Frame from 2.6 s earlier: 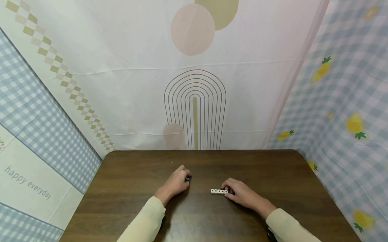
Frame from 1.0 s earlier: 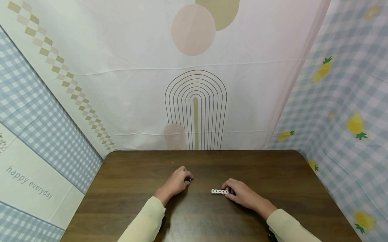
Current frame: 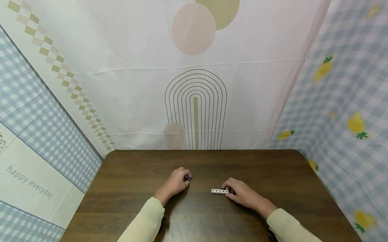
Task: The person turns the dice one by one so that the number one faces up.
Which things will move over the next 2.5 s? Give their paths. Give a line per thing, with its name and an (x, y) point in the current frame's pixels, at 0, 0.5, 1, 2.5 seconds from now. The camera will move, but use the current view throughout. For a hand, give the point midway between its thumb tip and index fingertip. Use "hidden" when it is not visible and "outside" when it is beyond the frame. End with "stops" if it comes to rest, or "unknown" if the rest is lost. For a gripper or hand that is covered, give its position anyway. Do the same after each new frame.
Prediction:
dark blue die: (189, 179) (189, 180) (188, 180) (204, 190)
left hand: (192, 180) (192, 181) (192, 181) (205, 192)

